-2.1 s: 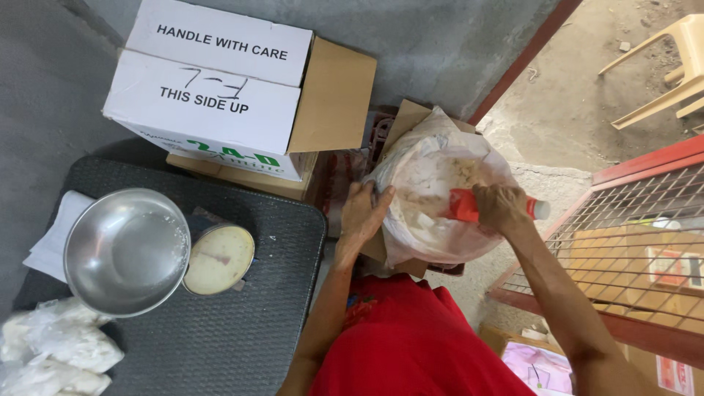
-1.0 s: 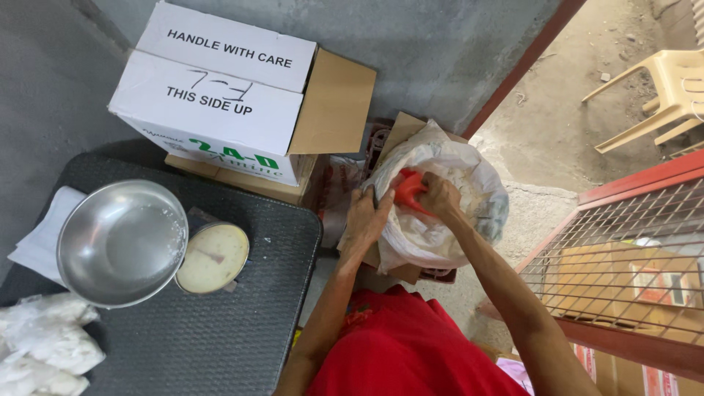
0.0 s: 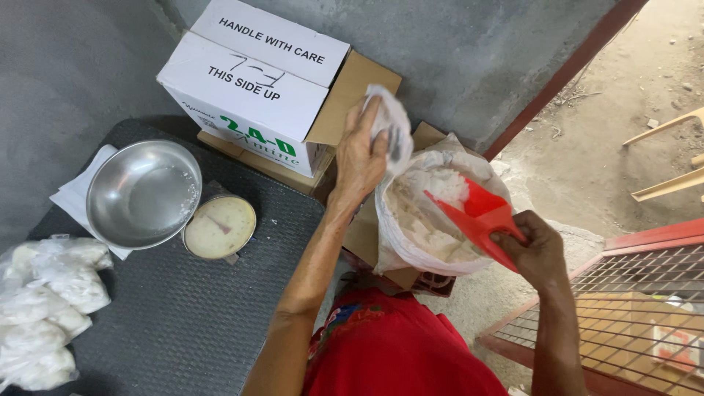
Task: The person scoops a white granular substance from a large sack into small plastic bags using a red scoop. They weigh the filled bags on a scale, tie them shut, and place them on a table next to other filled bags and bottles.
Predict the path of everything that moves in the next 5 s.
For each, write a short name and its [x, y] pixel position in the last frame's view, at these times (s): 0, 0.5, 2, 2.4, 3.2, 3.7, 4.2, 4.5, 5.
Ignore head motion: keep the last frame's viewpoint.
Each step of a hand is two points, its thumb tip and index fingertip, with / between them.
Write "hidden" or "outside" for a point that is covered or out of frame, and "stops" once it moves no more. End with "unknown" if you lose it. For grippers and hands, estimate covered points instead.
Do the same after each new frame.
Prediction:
red plastic scoop: [481, 218] [503, 220] [216, 178] [170, 173] [148, 181] [152, 163] [260, 153] [453, 189] [475, 216]
small clear plastic bag: [391, 129] [464, 163] [186, 180] [172, 188] [154, 183] [162, 185] [150, 172] [135, 177] [135, 177]
left hand: [380, 137]/[376, 101] [451, 148]/[460, 128] [163, 187]/[156, 165] [152, 200]/[134, 176] [141, 199]/[118, 174] [147, 198]/[126, 174] [134, 199]/[110, 173] [236, 186]/[225, 164] [424, 258]/[423, 254]
right hand: [496, 235]/[503, 230] [516, 237]/[526, 233] [234, 184]/[239, 163] [187, 174]/[177, 159] [162, 172]/[142, 177] [177, 165]/[161, 165] [287, 167]/[294, 143] [471, 202]/[488, 192] [469, 228]/[489, 211]

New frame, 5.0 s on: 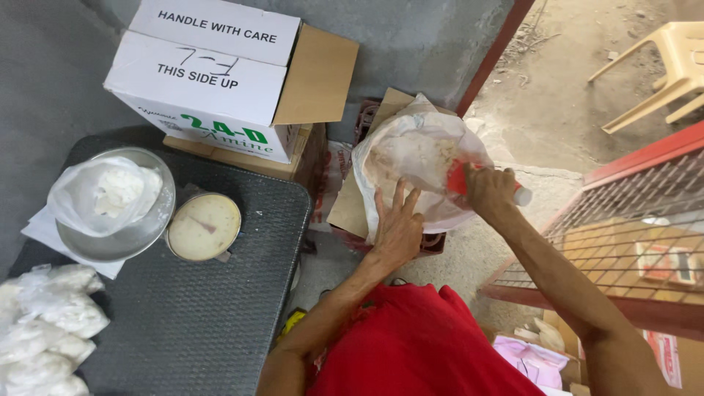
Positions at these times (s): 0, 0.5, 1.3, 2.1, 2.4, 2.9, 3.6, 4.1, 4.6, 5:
red plastic scoop: [462, 179] [438, 170] [391, 156] [412, 173] [418, 170] [444, 178] [460, 163] [314, 142] [128, 169] [98, 180]
small clear plastic bag: [107, 195] [107, 195] [107, 195] [107, 195] [107, 195] [107, 195] [107, 195] [107, 195] [135, 181] [123, 188]
left hand: [418, 227]/[416, 223] [389, 170]/[376, 147] [370, 157]/[365, 156] [371, 158]/[365, 155] [370, 157]/[361, 153] [380, 167]/[358, 154] [349, 189]/[330, 169] [125, 219]/[91, 213] [94, 192]/[98, 186] [77, 193]/[82, 181]
right hand: [458, 192]/[474, 172] [438, 180]/[453, 165] [400, 161]/[399, 148] [419, 179]/[423, 171] [429, 175]/[433, 160] [461, 186]/[471, 179] [482, 174]/[491, 169] [339, 147]/[347, 137] [144, 172]/[137, 153] [115, 170]/[106, 172]

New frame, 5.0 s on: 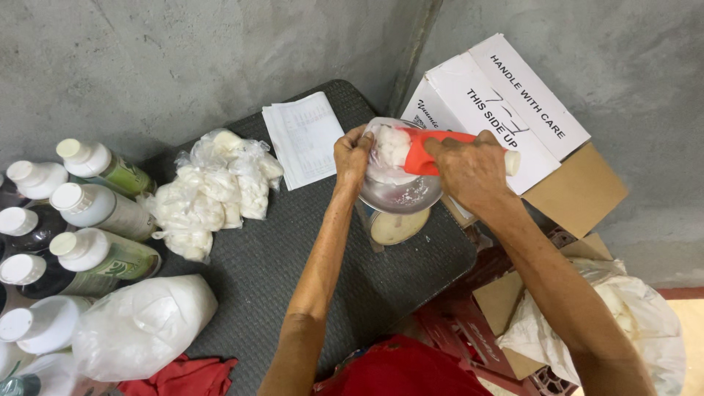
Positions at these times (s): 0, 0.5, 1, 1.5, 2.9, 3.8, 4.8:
red plastic scoop: [427, 151] [420, 152] [422, 146] [464, 152] outside [610, 342] [645, 361]
left hand: [369, 134]/[373, 127] [369, 133]/[373, 124] [367, 135]/[370, 127] [361, 143]/[351, 126] outside [531, 314]/[523, 295] [527, 289]/[524, 285]
right hand: [448, 155]/[438, 150] [440, 154]/[430, 149] [453, 154]/[440, 144] [483, 172]/[499, 158] outside [627, 359]/[638, 348] [663, 386]/[678, 384]

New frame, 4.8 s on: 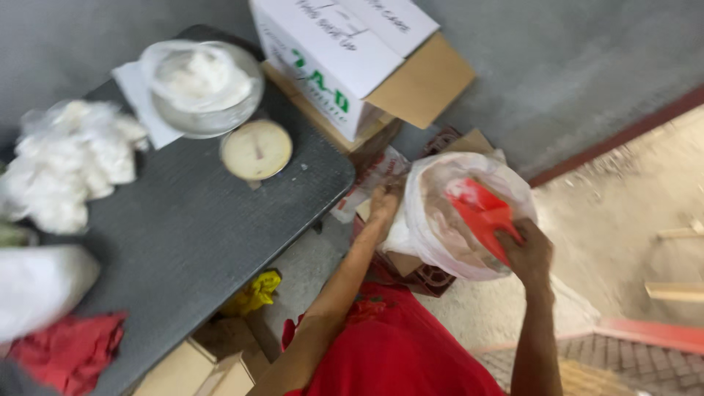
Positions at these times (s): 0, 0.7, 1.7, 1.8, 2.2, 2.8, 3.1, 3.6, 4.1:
red plastic scoop: [484, 217] [472, 201] [205, 67] [192, 63] [222, 63] [501, 193] [482, 200] [456, 211] [436, 201]
left hand: [396, 186]/[399, 184] [358, 219]/[358, 207] [174, 136]/[168, 117] [174, 137]/[168, 118] [181, 131]/[177, 113] [324, 167]/[325, 149] [437, 211]/[446, 210] [433, 182]/[450, 175] [408, 189]/[404, 158]
right hand: [497, 233]/[510, 228] [497, 215]/[503, 203] [223, 71]/[216, 52] [212, 71]/[206, 50] [245, 72]/[254, 55] [525, 201]/[534, 201] [493, 206]/[506, 197] [496, 163]/[481, 167] [461, 142]/[454, 154]

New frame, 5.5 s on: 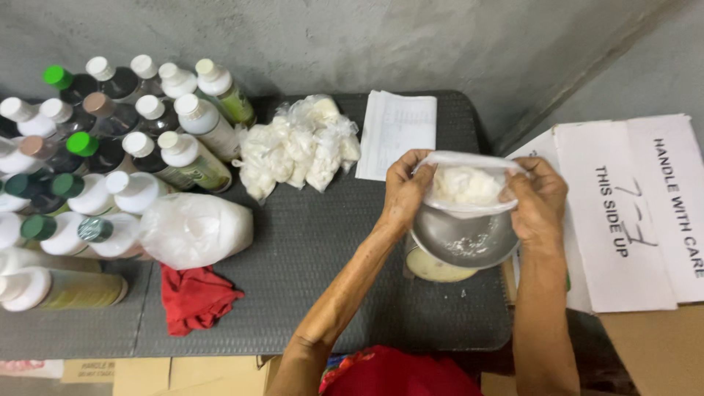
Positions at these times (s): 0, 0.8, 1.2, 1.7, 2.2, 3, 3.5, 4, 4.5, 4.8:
small clear plastic bag: [468, 185] [314, 265] [308, 266] [324, 257] [328, 267] [315, 267] [350, 288] [327, 290] [330, 297] [331, 312]
left hand: [432, 163]/[440, 161] [291, 258]/[296, 257] [286, 250]/[291, 246] [291, 250]/[297, 243] [300, 296]/[293, 238] [329, 287]/[327, 266] [328, 280]/[329, 265] [328, 288]/[331, 275] [323, 299]/[326, 290] [320, 306]/[326, 297]
right hand: [508, 173]/[509, 164] [334, 251]/[334, 246] [355, 249]/[358, 244] [308, 284]/[317, 257] [310, 283]/[321, 268] [295, 271]/[298, 266] [292, 299]/[285, 267] [328, 280]/[327, 281] [368, 292]/[362, 300] [356, 313]/[349, 317]

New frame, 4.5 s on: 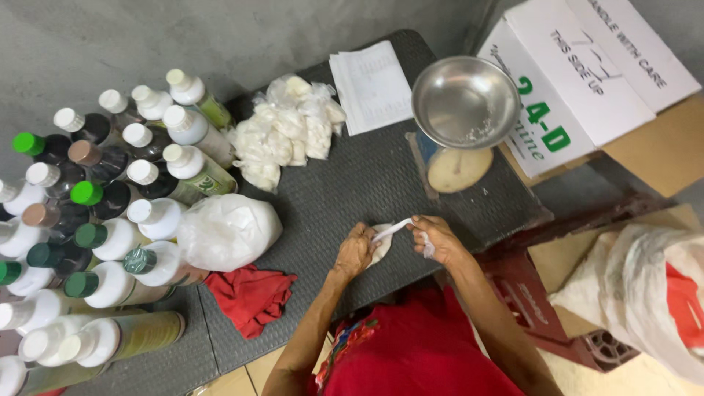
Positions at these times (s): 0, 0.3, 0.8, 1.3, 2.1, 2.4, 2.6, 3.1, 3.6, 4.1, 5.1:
small clear plastic bag: [383, 239] [389, 249] [447, 279] [463, 270] [543, 330] [513, 328] [471, 301] [378, 241] [375, 229] [374, 232] [364, 229]
left hand: [376, 244]/[375, 236] [376, 252]/[377, 243] [445, 285]/[445, 272] [461, 269]/[458, 261] [536, 310]/[538, 308] [488, 295]/[491, 294] [449, 281]/[452, 277] [378, 246]/[381, 244] [369, 231]/[372, 226] [369, 228]/[375, 224] [364, 229]/[368, 227]
right hand: [414, 218]/[411, 228] [413, 237]/[408, 244] [491, 237]/[487, 242] [512, 299]/[507, 307] [577, 314]/[571, 314] [530, 303]/[522, 304] [488, 290]/[479, 280] [388, 260]/[386, 253] [378, 228]/[380, 225] [377, 223]/[378, 221] [374, 231]/[374, 227]

